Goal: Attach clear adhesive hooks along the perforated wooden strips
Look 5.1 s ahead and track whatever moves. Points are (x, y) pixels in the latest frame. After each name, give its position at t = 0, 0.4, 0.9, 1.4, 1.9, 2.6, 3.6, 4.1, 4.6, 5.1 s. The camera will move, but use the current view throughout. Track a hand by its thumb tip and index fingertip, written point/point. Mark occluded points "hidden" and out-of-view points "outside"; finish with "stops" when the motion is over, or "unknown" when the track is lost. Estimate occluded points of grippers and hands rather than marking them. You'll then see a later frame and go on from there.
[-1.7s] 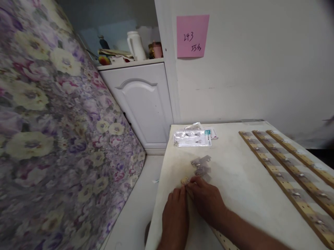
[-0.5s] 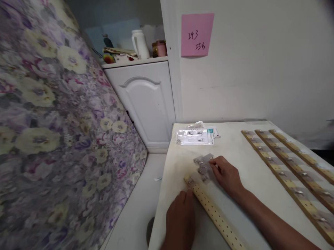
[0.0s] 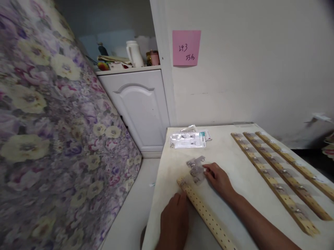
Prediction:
clear adhesive hook: (199, 178) (200, 176) (190, 188) (194, 200) (194, 200) (192, 194) stops
left hand: (183, 206)/(187, 192) (191, 201)/(195, 197) (194, 204)/(187, 186) (200, 211)/(196, 199) (196, 211)/(192, 200) (183, 208)/(189, 202) (184, 213)/(191, 199) (185, 213)/(191, 199) stops
right hand: (207, 172)/(203, 167) (209, 168)/(206, 167) (203, 194)/(195, 192) (203, 203)/(197, 201) (201, 198)/(200, 197) (199, 192)/(197, 189) stops

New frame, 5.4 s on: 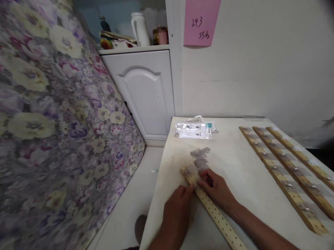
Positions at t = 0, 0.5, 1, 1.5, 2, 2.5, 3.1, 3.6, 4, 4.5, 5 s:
clear adhesive hook: (202, 167) (202, 167) (202, 167) (203, 168) (210, 168) (214, 200) (212, 204) stops
left hand: (188, 196)/(194, 188) (188, 196)/(195, 188) (188, 196)/(194, 188) (185, 194)/(191, 190) (187, 198)/(192, 197) (199, 222)/(204, 216) (199, 218)/(206, 208) (199, 217)/(206, 207) (202, 216)/(207, 207) (204, 216)/(205, 212) (204, 215)/(204, 213)
right hand: (200, 181)/(201, 178) (199, 182)/(203, 179) (209, 174)/(209, 176) (209, 170)/(209, 168) (217, 169)/(218, 167) (218, 199)/(216, 191) (218, 202)/(216, 194) stops

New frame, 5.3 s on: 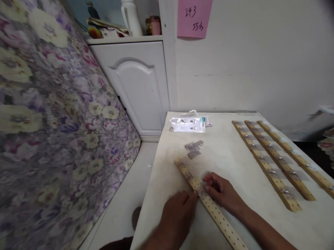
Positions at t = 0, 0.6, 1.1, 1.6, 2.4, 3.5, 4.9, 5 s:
clear adhesive hook: (194, 154) (194, 154) (194, 154) (193, 154) (211, 162) (218, 209) stops
left hand: (194, 201)/(194, 205) (194, 195)/(193, 204) (191, 202)/(196, 198) (186, 202)/(192, 201) (185, 203)/(193, 200) (203, 222)/(209, 211) (209, 220)/(208, 222) (209, 220)/(208, 222)
right hand: (206, 187)/(205, 185) (204, 187)/(205, 185) (210, 176)/(209, 175) (202, 152)/(200, 152) (218, 159)/(217, 160) (222, 201)/(221, 200) stops

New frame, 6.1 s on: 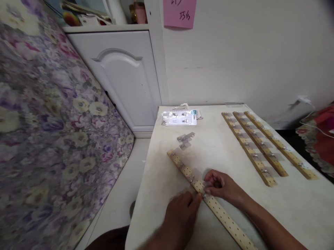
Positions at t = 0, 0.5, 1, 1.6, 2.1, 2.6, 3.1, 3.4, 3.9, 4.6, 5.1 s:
perforated wooden strip: (204, 193) (204, 193) (202, 193) (194, 197) (169, 177) (166, 175) (165, 168) stops
clear adhesive hook: (173, 153) (173, 153) (174, 154) (168, 152) (159, 138) (157, 136) (159, 134) stops
clear adhesive hook: (182, 165) (182, 165) (183, 164) (178, 161) (166, 146) (163, 144) (164, 141) stops
clear adhesive hook: (194, 176) (194, 176) (193, 175) (188, 173) (173, 155) (170, 154) (170, 150) stops
clear adhesive hook: (205, 192) (205, 192) (207, 190) (200, 187) (181, 164) (178, 163) stops
clear adhesive hook: (191, 135) (191, 135) (191, 135) (191, 135) (191, 135) (191, 135) (191, 135) (188, 137) (197, 141) (205, 155) (189, 178)
left hand: (198, 202)/(198, 204) (196, 203)/(200, 198) (181, 195)/(188, 192) (170, 191)/(176, 191) (168, 190)/(173, 190) (169, 188)/(175, 189) (171, 182)/(176, 185) (172, 182)/(177, 182) (172, 182)/(179, 183) (177, 185)/(184, 186) (182, 192)/(181, 179)
right hand: (205, 191)/(207, 183) (209, 185)/(208, 179) (235, 244)/(236, 228) (224, 229)/(226, 224) (196, 193)/(199, 191) (188, 193)/(193, 189) (198, 142)/(196, 140) (193, 134)/(191, 134) (202, 144)/(203, 146) (210, 152)/(208, 151) (190, 171)/(189, 171)

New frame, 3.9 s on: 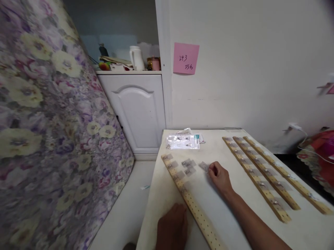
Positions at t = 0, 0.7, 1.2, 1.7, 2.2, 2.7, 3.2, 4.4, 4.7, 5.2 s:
clear adhesive hook: (204, 166) (213, 182) (198, 210) (196, 205) stops
left hand: (183, 213)/(189, 215) (188, 217)/(195, 219) (194, 226)/(192, 210) (187, 222)/(192, 212) (184, 224)/(191, 207) (184, 221)/(191, 207) stops
right hand: (210, 169)/(211, 171) (219, 179)/(217, 178) (201, 201)/(199, 201) (198, 199)/(199, 198) (198, 200)/(199, 198) (198, 200)/(199, 198) (198, 200)/(199, 199) (197, 200)/(199, 199) (196, 201)/(199, 201) (196, 202)/(198, 197)

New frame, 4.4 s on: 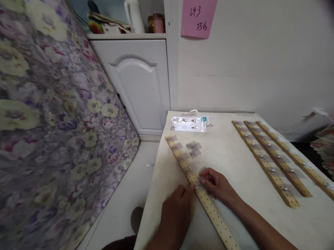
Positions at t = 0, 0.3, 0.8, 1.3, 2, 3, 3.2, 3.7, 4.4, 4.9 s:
clear adhesive hook: (194, 146) (194, 146) (194, 146) (194, 146) (195, 145) (208, 155) (214, 162) (217, 200) (210, 200) (212, 203)
left hand: (186, 198)/(194, 187) (186, 198)/(194, 186) (186, 197)/(194, 186) (185, 198)/(192, 187) (186, 197)/(192, 192) (186, 197)/(192, 195) (185, 197)/(191, 195) (189, 207)/(196, 205) (196, 213)/(202, 205) (198, 212)/(204, 206)
right hand: (200, 180)/(202, 179) (199, 181)/(202, 181) (199, 182)/(201, 178) (205, 174)/(206, 176) (202, 145)/(200, 142) (215, 153)/(210, 151) (221, 160)/(215, 156) (221, 191)/(217, 188) (215, 196)/(212, 193) (216, 197)/(212, 194)

